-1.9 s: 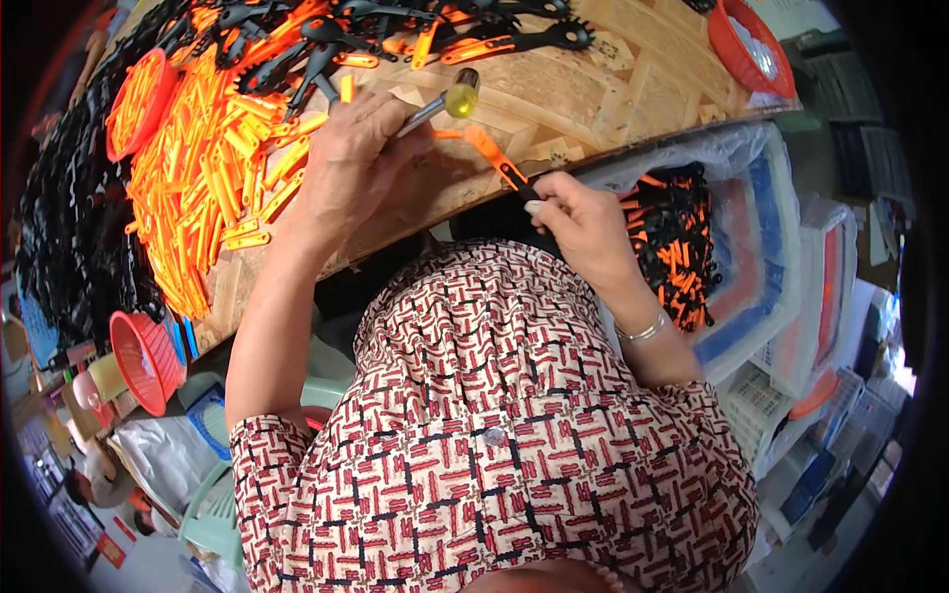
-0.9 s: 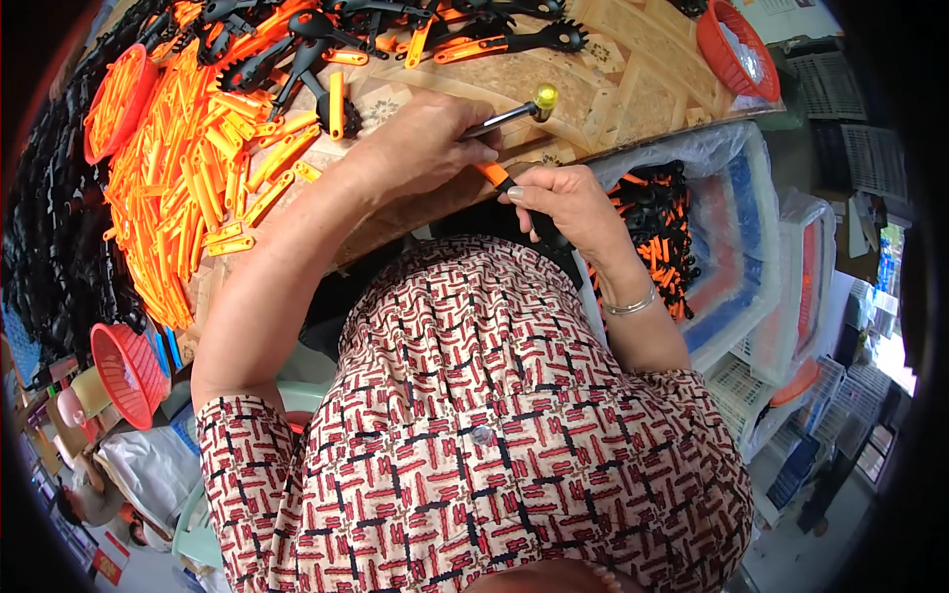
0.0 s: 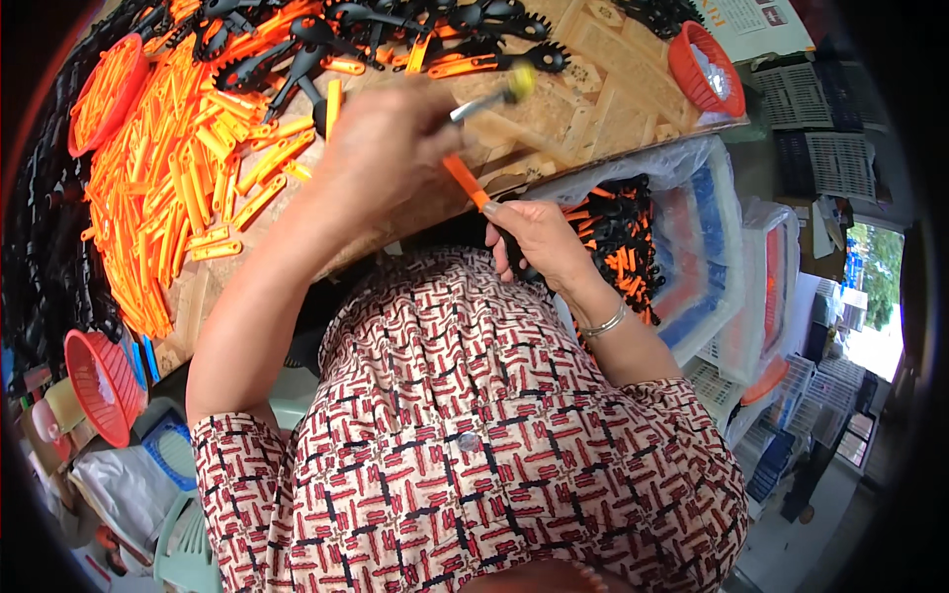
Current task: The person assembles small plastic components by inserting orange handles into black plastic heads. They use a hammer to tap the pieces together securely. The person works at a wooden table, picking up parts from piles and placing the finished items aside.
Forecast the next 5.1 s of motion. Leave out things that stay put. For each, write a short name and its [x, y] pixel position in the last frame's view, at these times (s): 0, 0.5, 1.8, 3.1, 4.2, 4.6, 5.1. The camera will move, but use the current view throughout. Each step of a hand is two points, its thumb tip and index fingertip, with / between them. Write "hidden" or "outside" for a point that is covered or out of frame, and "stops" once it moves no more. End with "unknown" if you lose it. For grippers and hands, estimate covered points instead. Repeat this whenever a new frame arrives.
small hammer with yellow and black head: [452, 117] [424, 198] [259, 136] [319, 95] [408, 176] [428, 180] [437, 178]
black spork with orange handle: [501, 62] [501, 62] [487, 57] [494, 190] [466, 220] [458, 220] [459, 214]
orange handle half: [334, 107] [334, 107] [334, 107] [341, 96] [418, 194] [439, 198] [440, 201]
left hand: [459, 127]/[449, 114] [388, 244]/[418, 195] [284, 156]/[280, 145] [333, 99]/[330, 92] [394, 198]/[399, 183] [421, 195]/[426, 177] [421, 188]/[429, 170]
right hand: [488, 201]/[491, 239] [471, 200]/[461, 229] [509, 68]/[512, 57] [482, 221]/[486, 215] [462, 234]/[468, 253] [455, 228]/[453, 241] [460, 216]/[453, 232]

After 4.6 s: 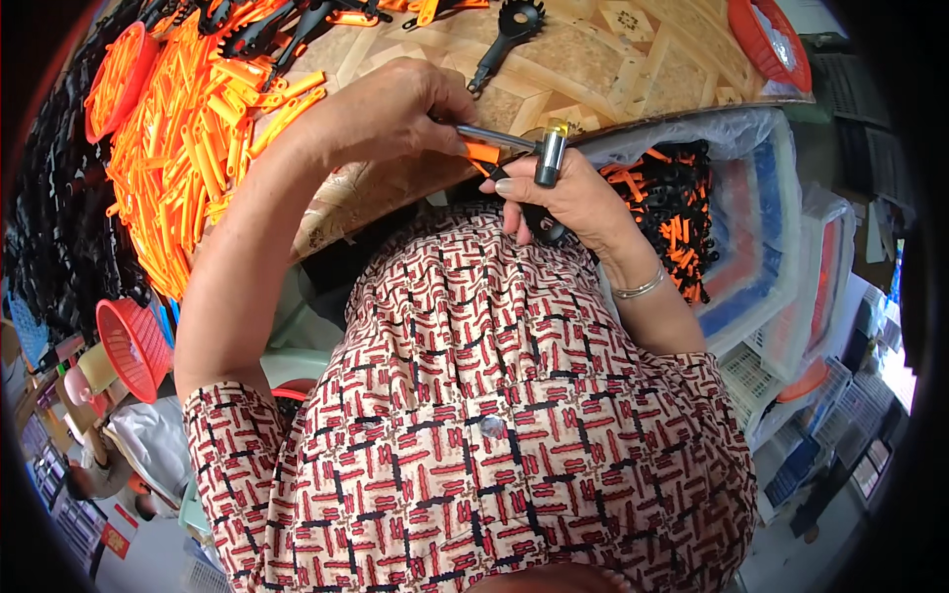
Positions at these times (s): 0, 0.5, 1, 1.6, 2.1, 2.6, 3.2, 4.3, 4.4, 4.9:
small hammer with yellow and black head: [467, 130] [477, 129] [475, 124] [480, 128] [423, 135] [435, 171] [433, 172] [233, 125] [274, 88] [302, 64]
orange handle half: [477, 150] [480, 153] [483, 150] [481, 156] [471, 137] [461, 127] [462, 134] hidden hidden hidden
black utensil with orange handle: hidden hidden hidden hidden hidden hidden hidden hidden outside [527, 144]
left hand: [458, 147]/[465, 127] [459, 139]/[468, 120] [467, 137]/[477, 120] [470, 143]/[477, 121] [398, 163]/[412, 127] [393, 209]/[429, 156] [405, 211]/[431, 155] [263, 125]/[259, 123] [286, 103]/[274, 92] [301, 83]/[291, 64]
right hand: [497, 183]/[495, 197] [502, 170]/[495, 187] [506, 160]/[494, 188] [501, 160]/[498, 193] [494, 164]/[493, 196] [489, 159]/[487, 190] [496, 166]/[497, 196] outside outside [525, 169]/[519, 164]

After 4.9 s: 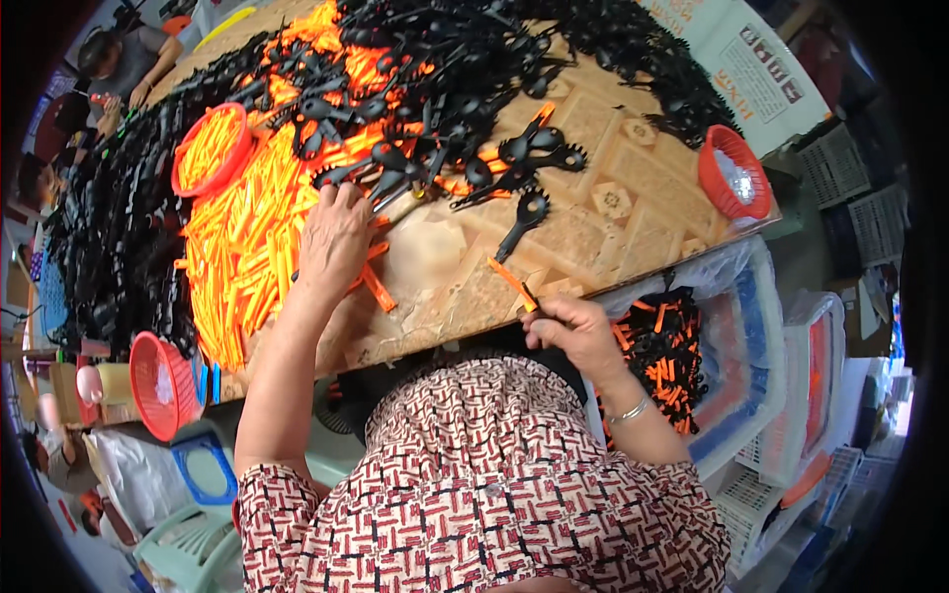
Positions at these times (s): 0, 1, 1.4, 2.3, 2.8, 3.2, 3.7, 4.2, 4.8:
small hammer with yellow and black head: [374, 211] [483, 278] [503, 293] [438, 250] [454, 314] [421, 300] [303, 255] [343, 240] [349, 255]
black spork head: [523, 221] [523, 221] [523, 221] [523, 221] [523, 221] [523, 221] [523, 234] [497, 194] [499, 208]
black utensil with orange handle: [534, 307] [512, 326] [515, 328] [516, 325] [517, 326] [563, 334] hidden hidden hidden
orange handle half: hidden [489, 309] [504, 319] [496, 297] [497, 300] [535, 313] hidden hidden hidden
left hand: [370, 226]/[366, 208] [484, 306]/[475, 292] [499, 310]/[498, 291] [432, 268]/[433, 250] [429, 336]/[453, 301] [416, 324]/[416, 285] [326, 263]/[324, 262] [358, 258]/[353, 252] [363, 272]/[357, 261]
right hand: [530, 326]/[526, 321] [510, 326]/[505, 339] [511, 327]/[506, 339] [515, 319]/[508, 339] [514, 321]/[508, 340] [563, 333]/[560, 346] [542, 233]/[526, 215] [492, 194]/[491, 186] [532, 107]/[547, 97]

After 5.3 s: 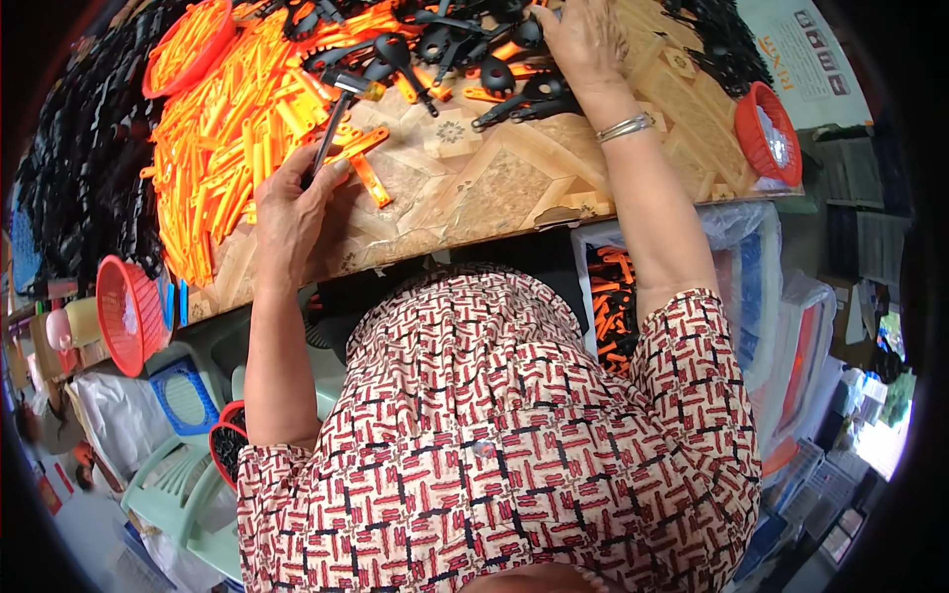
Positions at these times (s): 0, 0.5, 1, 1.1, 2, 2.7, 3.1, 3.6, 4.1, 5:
small hammer with yellow and black head: [326, 141] [329, 144] [274, 151] [274, 170] [388, 186] [386, 137] [439, 175] [447, 188] [470, 188] [437, 208]
black spoon with orange handle: [537, 25] [531, 11] [578, 18] [578, 25] [512, 49] [510, 239] [503, 240] [507, 242] [507, 241] [499, 231]
orange handle half: hidden hidden hidden hidden [382, 125] [388, 115] [475, 203] [483, 210] [491, 219] [466, 235]
left hand: [341, 160]/[337, 149] [336, 162]/[334, 150] [299, 159]/[293, 151] [290, 188]/[279, 177] [374, 180]/[407, 163] [380, 146]/[376, 125] [476, 192]/[476, 173] [483, 199]/[480, 188] [483, 201]/[475, 177] [449, 229]/[457, 197]
right hand: [540, 6]/[566, 3] [520, 26]/[545, 6] [573, 43]/[579, 13] [578, 58]/[572, 36] [511, 69]/[491, 52] [534, 258]/[506, 254] [520, 257]/[501, 257] [518, 251]/[498, 257] [508, 240]/[507, 271] [508, 234]/[488, 248]

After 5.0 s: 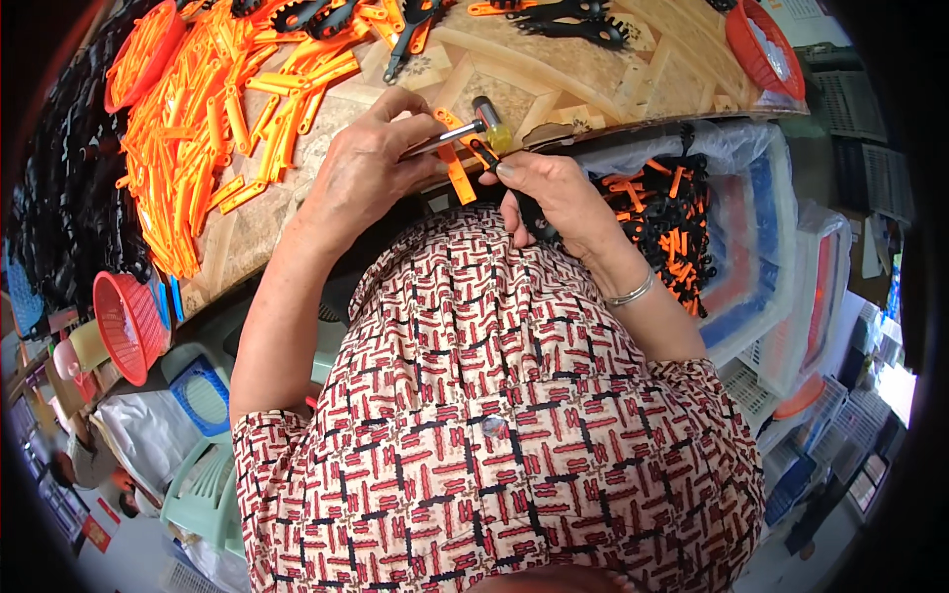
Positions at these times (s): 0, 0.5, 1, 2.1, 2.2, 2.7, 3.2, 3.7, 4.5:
small hammer with yellow and black head: [420, 147] [426, 135] [432, 118] [452, 115] [451, 112] [437, 129] [445, 153] [315, 114] [355, 62]
black spork head: [558, 10] [558, 10] [558, 10] [558, 10] [558, 10] [558, 10] [558, 10] [558, 10] outside
black spoon with orange handle: [492, 162] [489, 166] [495, 175] [496, 174] [497, 173] [510, 168] [506, 166] hidden hidden
orange handle half: [455, 170] [460, 161] [467, 151] [470, 152] [472, 151] [490, 133] [479, 127] [652, 159] hidden
left hand: [436, 167]/[440, 132] [431, 156]/[429, 132] [441, 136]/[437, 114] [451, 132]/[444, 118] [449, 130]/[444, 109] [421, 155]/[437, 110] [397, 187]/[447, 140] [313, 131]/[319, 100] [370, 69]/[350, 72]
right hand: [502, 163]/[484, 182] [495, 171]/[477, 189] [494, 175]/[481, 196] [491, 172]/[491, 204] [490, 171]/[494, 204] [504, 162]/[500, 195] [499, 164]/[496, 193] [676, 182]/[676, 209] outside

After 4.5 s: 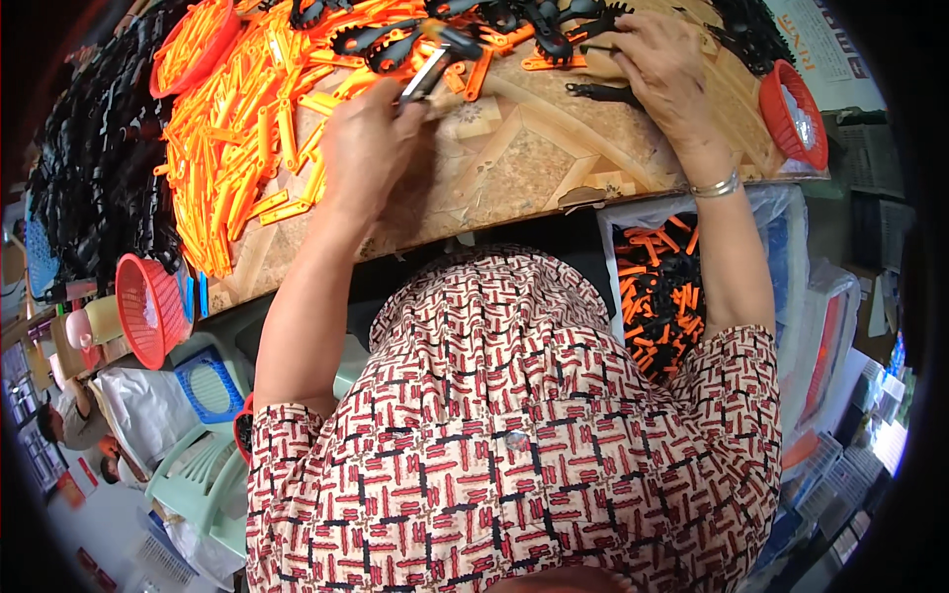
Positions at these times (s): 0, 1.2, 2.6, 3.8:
small hammer with yellow and black head: [408, 96] [471, 44] [492, 43] [433, 123]
black spork head: [623, 53] [561, 152] [570, 141] [553, 153]
orange handle half: hidden hidden [465, 112] [474, 130]
left hand: [422, 106]/[401, 105] [480, 41]/[481, 35] [502, 49]/[500, 39] [468, 143]/[464, 127]
right hand: [621, 47]/[610, 28] [567, 166]/[574, 147] [558, 152]/[573, 134] [517, 157]/[522, 143]

